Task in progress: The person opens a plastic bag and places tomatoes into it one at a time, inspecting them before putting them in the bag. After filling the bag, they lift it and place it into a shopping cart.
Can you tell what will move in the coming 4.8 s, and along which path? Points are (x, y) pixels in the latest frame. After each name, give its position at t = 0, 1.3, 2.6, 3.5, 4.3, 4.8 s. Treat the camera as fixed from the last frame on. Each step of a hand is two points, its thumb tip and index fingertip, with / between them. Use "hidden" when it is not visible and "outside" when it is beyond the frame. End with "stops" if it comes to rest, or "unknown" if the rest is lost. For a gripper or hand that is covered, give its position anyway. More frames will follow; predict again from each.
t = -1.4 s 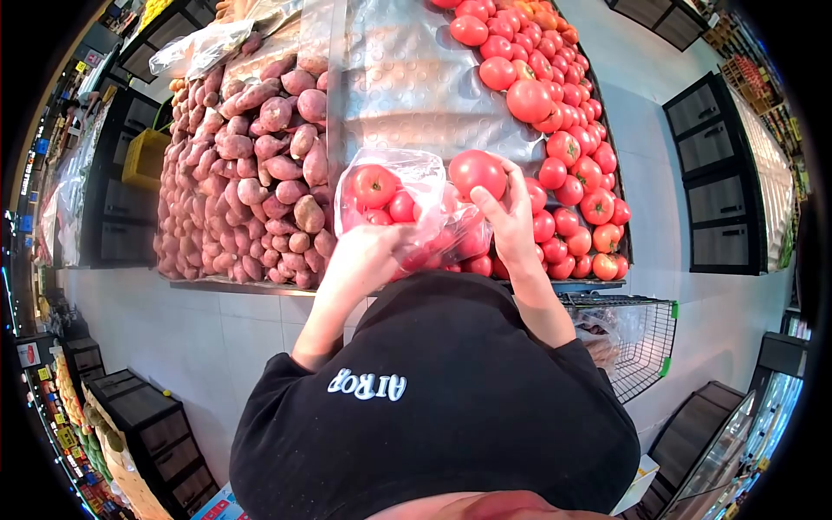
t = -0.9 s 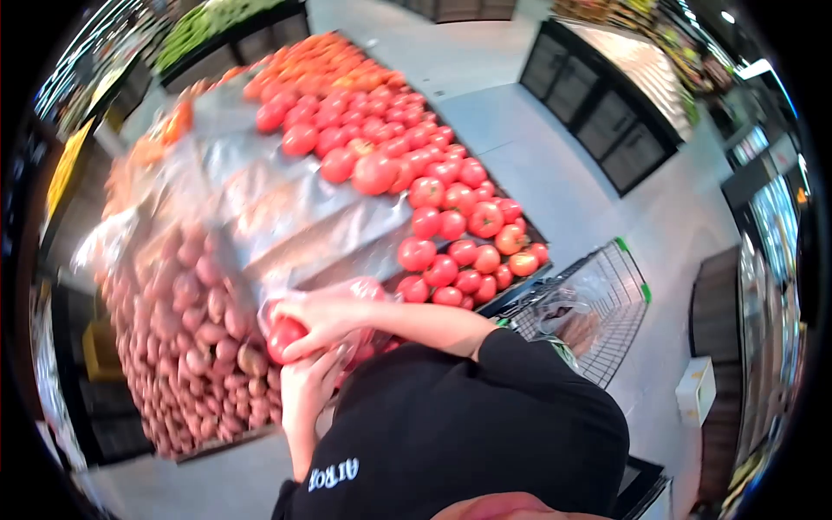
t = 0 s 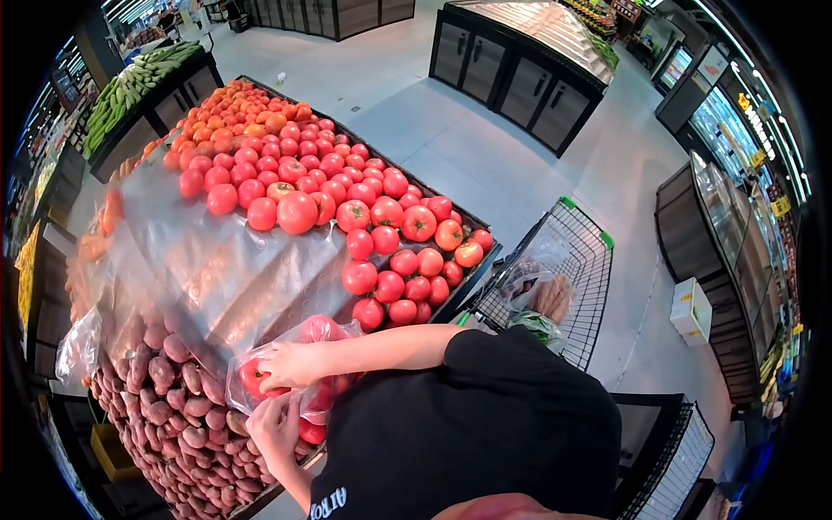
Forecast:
clear plastic bag: (294, 365) (284, 371) (259, 385) (265, 386) (273, 381) (272, 379)
red tomato: (259, 376) (276, 388) stops
red tomato with green stem: (360, 277) (358, 277) (319, 352) (281, 371) (303, 361) (303, 361)
red tomato: (369, 313) (369, 313) (369, 313) (369, 313) (369, 313) (349, 311)
left hand: (294, 398)/(289, 395) (281, 395)/(278, 389) (334, 383)/(269, 347) (308, 406)/(305, 390) (284, 395)/(282, 385) (292, 390)/(285, 379)
right hand: (286, 392)/(266, 387) (353, 295)/(365, 257) (315, 316)/(291, 348) (276, 391)/(254, 367) (326, 301)/(320, 297) (354, 323)/(330, 306)

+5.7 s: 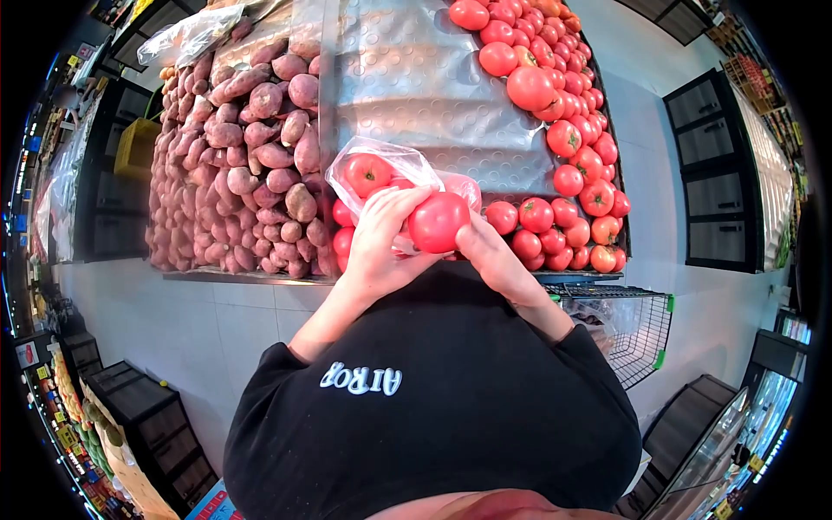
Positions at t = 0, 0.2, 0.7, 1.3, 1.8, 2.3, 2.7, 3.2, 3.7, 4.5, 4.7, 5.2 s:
clear plastic bag: (394, 185) (394, 185) (394, 185) (395, 219) (397, 215) (399, 212) (397, 211) (401, 209) (404, 216) (396, 209) (394, 208) (407, 203)
red tomato: (439, 222) (439, 232) (413, 175) (396, 172) (396, 167) (431, 163) (452, 161) (452, 132) (395, 188) (403, 171) stops
left hand: (437, 248)/(432, 189) (432, 255)/(430, 200) (352, 189)/(332, 159) (350, 203)/(342, 184) (338, 188)/(345, 170) (338, 191)/(343, 171) (341, 186)/(344, 164) (357, 162)/(341, 135) (396, 160)/(418, 136) (389, 126)/(390, 122) (381, 129)/(380, 126) (328, 153)/(334, 148)
right hand: (458, 231)/(434, 204) (427, 265)/(436, 193) (399, 195)/(417, 158) (386, 185)/(402, 157) (409, 163)/(410, 141) (416, 165)/(428, 145) (439, 165)/(468, 158) (436, 146)/(463, 122) (395, 210)/(396, 166) (402, 188)/(396, 167) (416, 184)/(417, 170) (523, 210)/(528, 204)

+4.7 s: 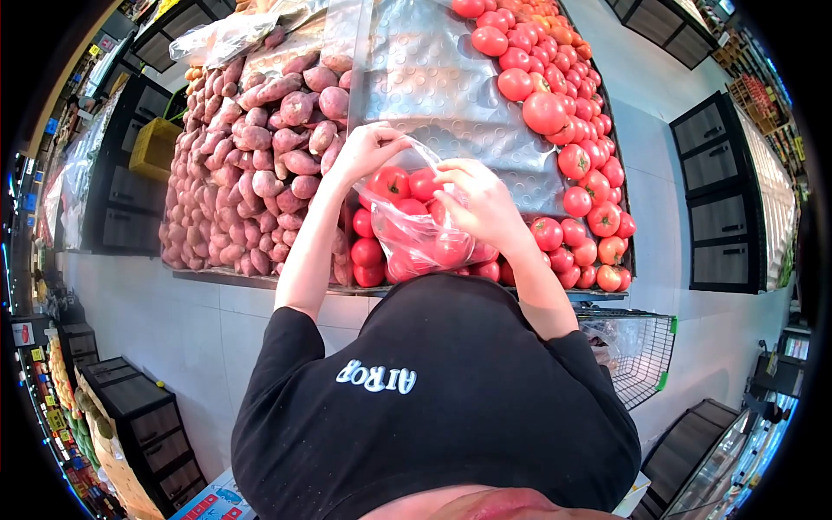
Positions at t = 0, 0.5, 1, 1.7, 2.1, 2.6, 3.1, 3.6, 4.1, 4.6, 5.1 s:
clear plastic bag: (419, 216) (430, 213) (434, 206) (419, 188) (419, 188) (419, 188) (424, 213) (419, 217) (422, 213) (425, 209) (420, 218)
large red tomato: (516, 232) (516, 232) (515, 230) (518, 216) (500, 219) (485, 220) (494, 186) (395, 179) hidden hidden hidden
left hand: (407, 144)/(405, 141) (358, 161)/(363, 158) (394, 200)/(391, 209) (482, 258)/(491, 194) (481, 269)/(478, 195) (453, 221)/(468, 208) (417, 231)/(412, 193) (382, 200)/(374, 207) (374, 156)/(365, 173) (389, 196)/(356, 195) (376, 151)/(354, 172)
right hand: (440, 195)/(442, 182) (535, 228)/(540, 222) (512, 249)/(508, 219) (506, 262)/(511, 189) (477, 278)/(494, 192) (467, 271)/(493, 196) (476, 210)/(500, 156) (390, 195)/(402, 155) (395, 193)/(398, 184) (434, 164)/(452, 160) (391, 141)/(409, 139)

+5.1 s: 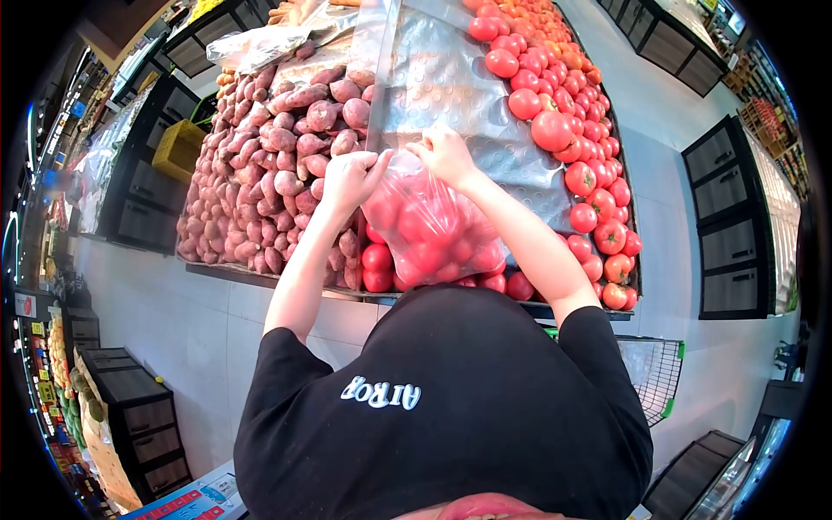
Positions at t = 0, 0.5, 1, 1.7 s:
clear plastic bag: (429, 221) (431, 224) (411, 241) (647, 340)
left hand: (391, 155)/(370, 173) (381, 162)/(362, 166) (358, 168)/(340, 180) (450, 318)/(445, 315)
right hand: (407, 149)/(423, 149) (408, 191)/(458, 169) (419, 201)/(447, 206) (718, 349)/(706, 372)

